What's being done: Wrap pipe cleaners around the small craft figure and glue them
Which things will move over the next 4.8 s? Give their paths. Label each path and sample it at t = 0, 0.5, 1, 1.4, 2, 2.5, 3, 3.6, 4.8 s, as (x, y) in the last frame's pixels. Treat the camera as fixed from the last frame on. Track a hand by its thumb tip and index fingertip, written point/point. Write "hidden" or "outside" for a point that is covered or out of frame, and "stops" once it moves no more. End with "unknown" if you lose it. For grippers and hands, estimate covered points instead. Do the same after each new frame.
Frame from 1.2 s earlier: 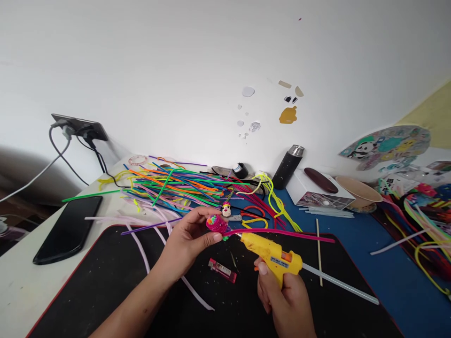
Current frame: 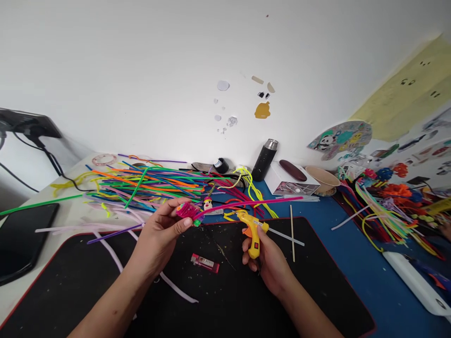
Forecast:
magenta pipe cleaner wrapped craft figure: (189, 212) (189, 214) (194, 217) (201, 223) (202, 224) (201, 225) (205, 228) stops
left hand: (192, 217)/(187, 201) (194, 218)/(189, 202) (198, 221)/(196, 206) (209, 228)/(206, 213) (207, 229)/(207, 210) (203, 228)/(205, 210) (209, 241)/(212, 213) (214, 243)/(214, 213) (215, 243)/(216, 214)
right hand: (255, 223)/(243, 231) (255, 224)/(244, 235) (253, 245)/(254, 257) (233, 255)/(226, 264) (215, 226)/(213, 225) (212, 226)/(213, 236) (213, 228)/(214, 238) (214, 231)/(215, 241) (214, 231)/(217, 242)

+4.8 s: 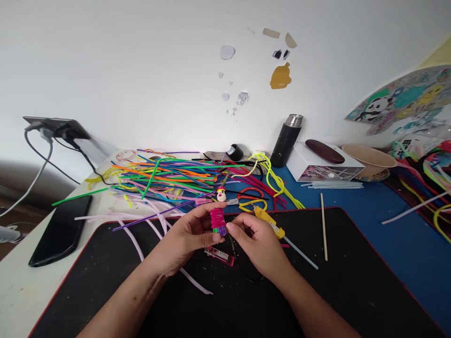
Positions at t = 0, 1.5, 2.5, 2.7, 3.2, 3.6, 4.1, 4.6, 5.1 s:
left hand: (224, 238)/(225, 205) (218, 237)/(225, 202) (222, 227)/(223, 210) (225, 227)/(224, 211) (221, 223)/(220, 209) stops
right hand: (225, 224)/(229, 235) (226, 226)/(219, 234) (222, 229)/(221, 234) (222, 229)/(220, 233) (223, 228)/(218, 231) (224, 228)/(228, 240) (223, 228)/(228, 240) (222, 227)/(230, 241) (219, 233)/(220, 237)

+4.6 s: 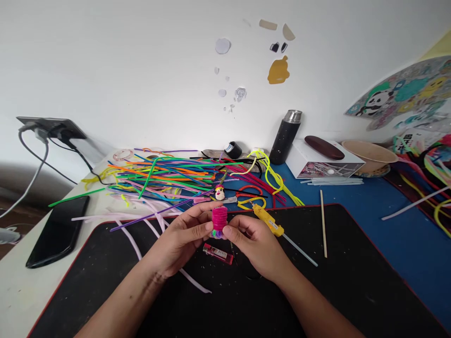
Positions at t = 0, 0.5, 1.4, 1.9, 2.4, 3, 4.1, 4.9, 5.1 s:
left hand: (216, 224)/(219, 205) (215, 224)/(220, 207) (220, 237)/(232, 206) (222, 235)/(230, 212) (223, 236)/(226, 210) (223, 235)/(222, 208) (223, 242)/(220, 208) (220, 234)/(233, 211) (219, 233)/(228, 212)
right hand: (220, 225)/(228, 240) (216, 232)/(217, 236) (216, 230)/(226, 244) (216, 230)/(220, 243) (220, 228)/(229, 243) (221, 227)/(228, 242) (223, 226)/(225, 247) (220, 230)/(225, 240) (219, 230)/(224, 241)

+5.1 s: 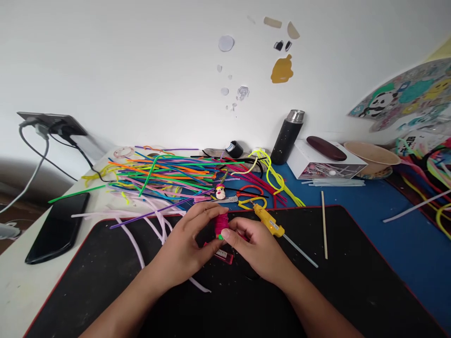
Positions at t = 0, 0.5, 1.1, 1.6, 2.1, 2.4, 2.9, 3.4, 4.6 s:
magenta pipe cleaner wrapped craft figure: (221, 225) (219, 223) (219, 223) (219, 220) (221, 227) (223, 227) (222, 228) (221, 227) (213, 217)
left hand: (219, 233)/(229, 212) (219, 231)/(225, 208) (221, 234)/(224, 208) (226, 236)/(223, 206) (227, 247)/(226, 211) (227, 248)/(227, 211) (224, 243)/(233, 214) (222, 242)/(228, 216) (218, 221)/(217, 202)
right hand: (220, 230)/(225, 240) (224, 223)/(230, 240) (224, 223)/(230, 239) (226, 222)/(230, 242) (226, 226)/(222, 245) (227, 229)/(229, 245) (217, 232)/(225, 245) (217, 231)/(217, 239) (224, 225)/(224, 235)

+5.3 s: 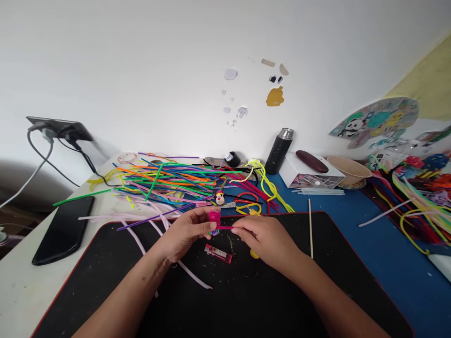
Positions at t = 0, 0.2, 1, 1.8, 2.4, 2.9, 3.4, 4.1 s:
yellow hot glue gun: (255, 250) (255, 250) (255, 250) (258, 231) (245, 222) (240, 213) (247, 215) (246, 225)
magenta pipe cleaner wrapped craft figure: (214, 221) (215, 221) (201, 203) (205, 208) (206, 213) (189, 194) (198, 201) (202, 205)
left hand: (220, 225)/(220, 211) (220, 226)/(221, 211) (201, 207)/(197, 196) (207, 213)/(207, 197) (206, 216)/(210, 200) (187, 197)/(187, 184) (201, 203)/(197, 188) (206, 212)/(201, 192)
right hand: (234, 227)/(231, 234) (236, 226)/(233, 230) (265, 247)/(269, 260) (257, 237)/(268, 252) (247, 228)/(248, 238) (242, 217)/(234, 228) (243, 218)/(235, 230) (237, 232)/(242, 258)

